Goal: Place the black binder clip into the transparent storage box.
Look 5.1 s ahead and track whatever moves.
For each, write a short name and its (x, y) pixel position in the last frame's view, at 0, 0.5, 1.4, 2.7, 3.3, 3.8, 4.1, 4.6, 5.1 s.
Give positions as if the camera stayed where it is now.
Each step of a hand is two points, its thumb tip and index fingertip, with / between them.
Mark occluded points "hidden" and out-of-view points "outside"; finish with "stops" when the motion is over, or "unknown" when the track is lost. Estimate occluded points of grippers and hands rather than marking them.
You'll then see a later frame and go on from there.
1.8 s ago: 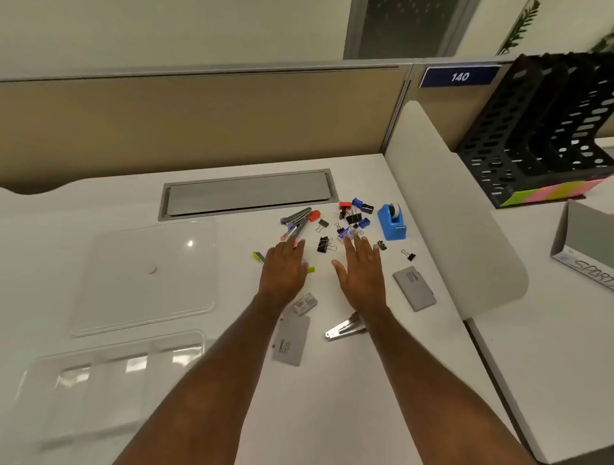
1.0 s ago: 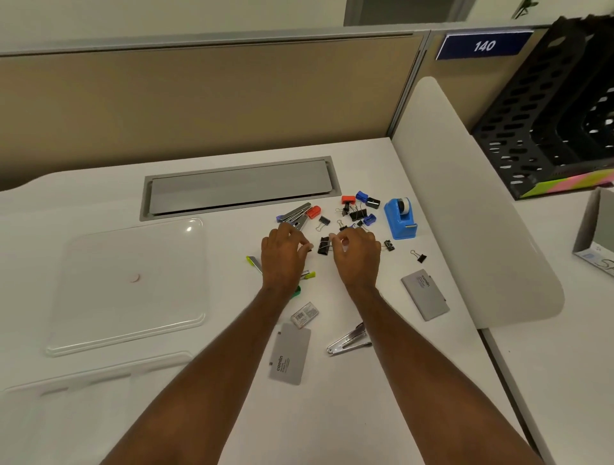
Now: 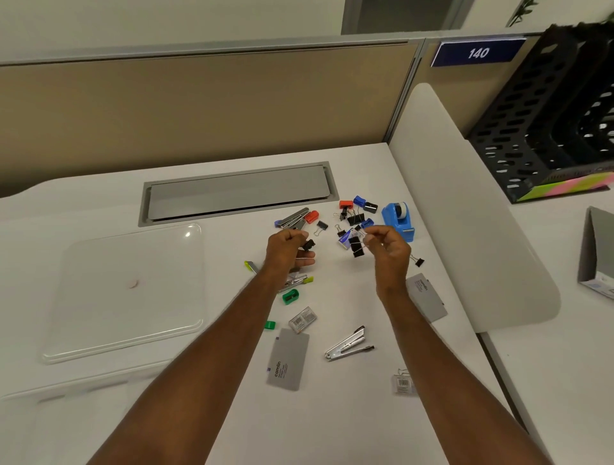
bunch of black binder clips: (357, 246) (392, 256) hidden (332, 202) (335, 201) (330, 201) (333, 206) (335, 205) (318, 202)
black binder clip: (308, 245) hidden hidden (318, 222) (294, 249) (290, 251) (290, 255) (295, 261) (271, 271)
left hand: (304, 235)/(306, 236) (319, 226)/(314, 226) (323, 227)/(315, 216) (323, 224)/(313, 222) (298, 247)/(293, 246) (294, 250)/(288, 248) (294, 254)/(288, 253) (299, 261)/(291, 258) (274, 270)/(269, 269)
right hand: (367, 235)/(366, 230) (395, 231)/(392, 222) (365, 202)/(363, 200) (337, 201)/(339, 197) (330, 202)/(332, 201) (339, 208)/(338, 195) (340, 205)/(341, 201) (338, 207)/(348, 208) (323, 203)/(327, 202)

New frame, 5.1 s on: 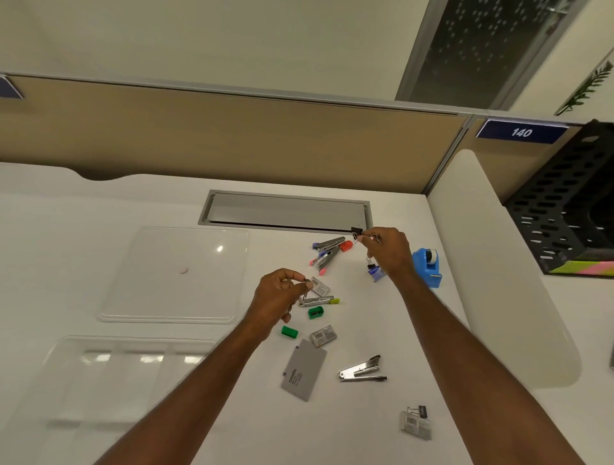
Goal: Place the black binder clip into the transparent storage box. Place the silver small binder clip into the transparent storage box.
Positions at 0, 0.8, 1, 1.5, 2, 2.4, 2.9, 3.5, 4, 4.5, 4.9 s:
bunch of black binder clips: (357, 232) (265, 267) (229, 285) (138, 330) (106, 346) (95, 359) (96, 379) (85, 381) stops
black binder clip: (307, 281) (221, 314) (174, 326) (91, 347) (78, 364) (79, 381) (65, 379) stops
left hand: (310, 281)/(305, 279) (209, 320)/(209, 315) (155, 333)/(155, 330) (63, 360)/(59, 354) (49, 379)/(42, 365) (54, 391)/(50, 364) (33, 392)/(38, 351) (43, 367)/(32, 320) (100, 342)/(86, 288) (194, 331)/(187, 279) (280, 331)/(277, 280)
right hand: (361, 234)/(365, 234) (256, 280)/(258, 280) (210, 299)/(213, 300) (100, 349)/(108, 348) (63, 364)/(74, 363) (54, 374)/(69, 370) (42, 377)/(52, 355) (63, 358)/(68, 314) (109, 337)/(127, 286) (205, 318)/(228, 274) (285, 315)/(309, 275)

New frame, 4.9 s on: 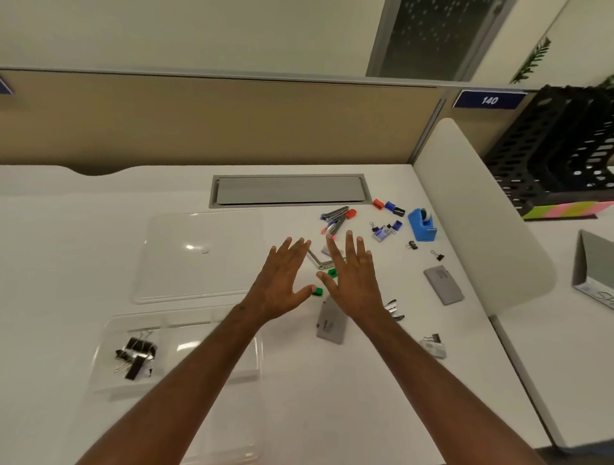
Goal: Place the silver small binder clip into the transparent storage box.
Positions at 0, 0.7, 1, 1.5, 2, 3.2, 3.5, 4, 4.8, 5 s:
small black binder clip: (438, 256) (438, 256) (438, 256) (438, 256) (438, 256) (438, 256) (438, 256) (438, 255) (428, 242) (428, 236)
small dark binder clip: (413, 245) (413, 245) (413, 245) hidden hidden (451, 242) hidden hidden hidden hidden
left hand: (316, 283)/(306, 241) (369, 266)/(371, 232) (363, 233)/(380, 212) (371, 230)/(380, 223) (368, 235)/(377, 227) (385, 202)/(392, 204) (392, 216)/(382, 217) (390, 227)/(389, 219) (386, 230)/(382, 224) (396, 225)/(387, 223)
right hand: (317, 271)/(333, 234) (388, 258)/(404, 232) (395, 251)/(410, 228) (408, 247)/(407, 234) (410, 247)/(405, 234) (451, 238)/(447, 239) (439, 251)/(446, 250) (443, 254)/(446, 257) (427, 240)/(433, 239) (426, 234)/(433, 232)

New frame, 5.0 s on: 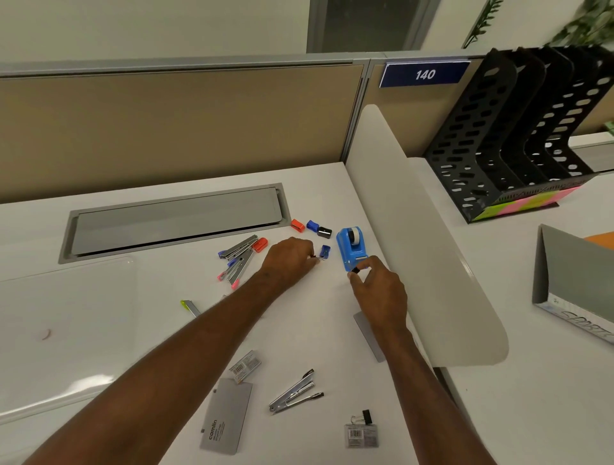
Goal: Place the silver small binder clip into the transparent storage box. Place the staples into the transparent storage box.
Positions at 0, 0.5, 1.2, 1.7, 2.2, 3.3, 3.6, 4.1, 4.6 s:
small black binder clip: (355, 270) (317, 284) (214, 335) (44, 419) outside hidden hidden hidden hidden
small silver binder clip: (316, 258) (280, 286) (147, 351) outside outside hidden hidden hidden hidden
left hand: (317, 255)/(308, 252) (279, 282)/(277, 294) (149, 347)/(159, 358) (7, 445)/(17, 460) outside outside outside outside (144, 437)/(118, 375)
right hand: (351, 271)/(360, 265) (312, 287)/(322, 279) (207, 341)/(217, 329) (33, 429)/(49, 418) outside outside outside outside/(5, 388) (148, 420)/(192, 347)

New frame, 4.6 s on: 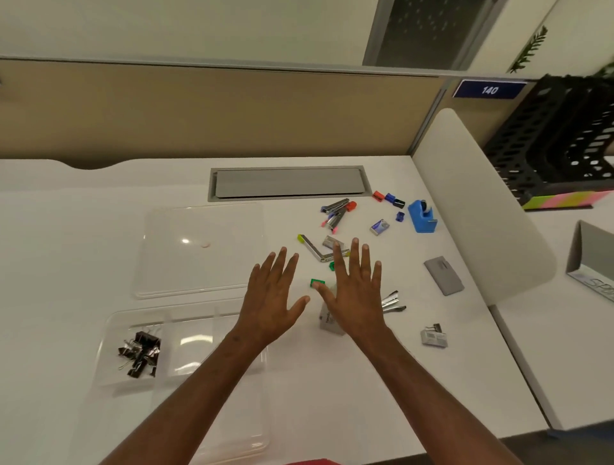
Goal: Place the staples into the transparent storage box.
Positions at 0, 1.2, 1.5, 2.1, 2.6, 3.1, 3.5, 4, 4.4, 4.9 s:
small clear staple box: (352, 282) (352, 282) (352, 282) (370, 290) (386, 295) (363, 266) (337, 240) (339, 243) (341, 239) (334, 243)
small clear staple box: (434, 338) (434, 338) (434, 338) (434, 338) (434, 338) (432, 331) (431, 306) (396, 228) (378, 226) (376, 226)
left hand: (308, 293)/(293, 253) (357, 285)/(345, 275) (364, 287)/(354, 279) (374, 295)/(364, 289) (389, 300)/(383, 290) (366, 269)/(360, 263) (343, 241)/(338, 231) (341, 247)/(339, 235) (343, 246)/(341, 228) (339, 251)/(331, 233)
right hand: (314, 281)/(341, 242) (419, 285)/(438, 258) (449, 285)/(466, 260) (443, 313)/(452, 287) (440, 352)/(431, 320) (432, 340)/(425, 318) (428, 314)/(425, 292) (395, 232)/(393, 217) (386, 229)/(375, 216) (379, 230)/(370, 216)

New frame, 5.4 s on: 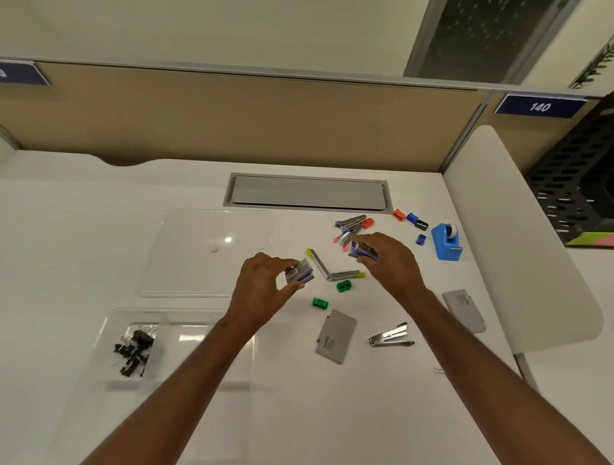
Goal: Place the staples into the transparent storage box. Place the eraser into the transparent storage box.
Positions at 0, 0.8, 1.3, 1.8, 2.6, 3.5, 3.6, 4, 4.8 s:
black binder clip: (447, 372) (447, 372) (447, 372) (447, 372) (447, 372) (445, 372) (444, 372) (443, 372) (425, 333)
small clear staple box: (299, 270) (172, 323) (189, 348) (183, 366) stops
small clear staple box: (363, 249) (256, 280) (218, 306) (195, 341) (190, 328) stops
small clear staple box: (303, 276) (169, 332) (184, 353) hidden hidden (187, 353) stops
small blue and white box: (359, 254) (249, 284) (211, 311) (186, 347) (187, 337) stops
small green eraser: (344, 286) (344, 286) (344, 286) (344, 286) (344, 286) (344, 286) (344, 286) (346, 290) (350, 298)
left hand: (302, 285)/(296, 263) (162, 343)/(161, 321) (174, 365)/(174, 343) (150, 349)/(147, 313) (240, 337)/(230, 287) (403, 363)/(391, 316) (408, 363)/(397, 317) (370, 310)/(358, 285) (347, 300)/(348, 295)
right hand: (358, 256)/(358, 238) (233, 295)/(235, 270) (187, 323)/(191, 299) (173, 347)/(169, 320) (249, 327)/(269, 285) (424, 360)/(438, 329) (430, 368)/(443, 339) (449, 381)/(446, 375) (425, 335)/(421, 332)

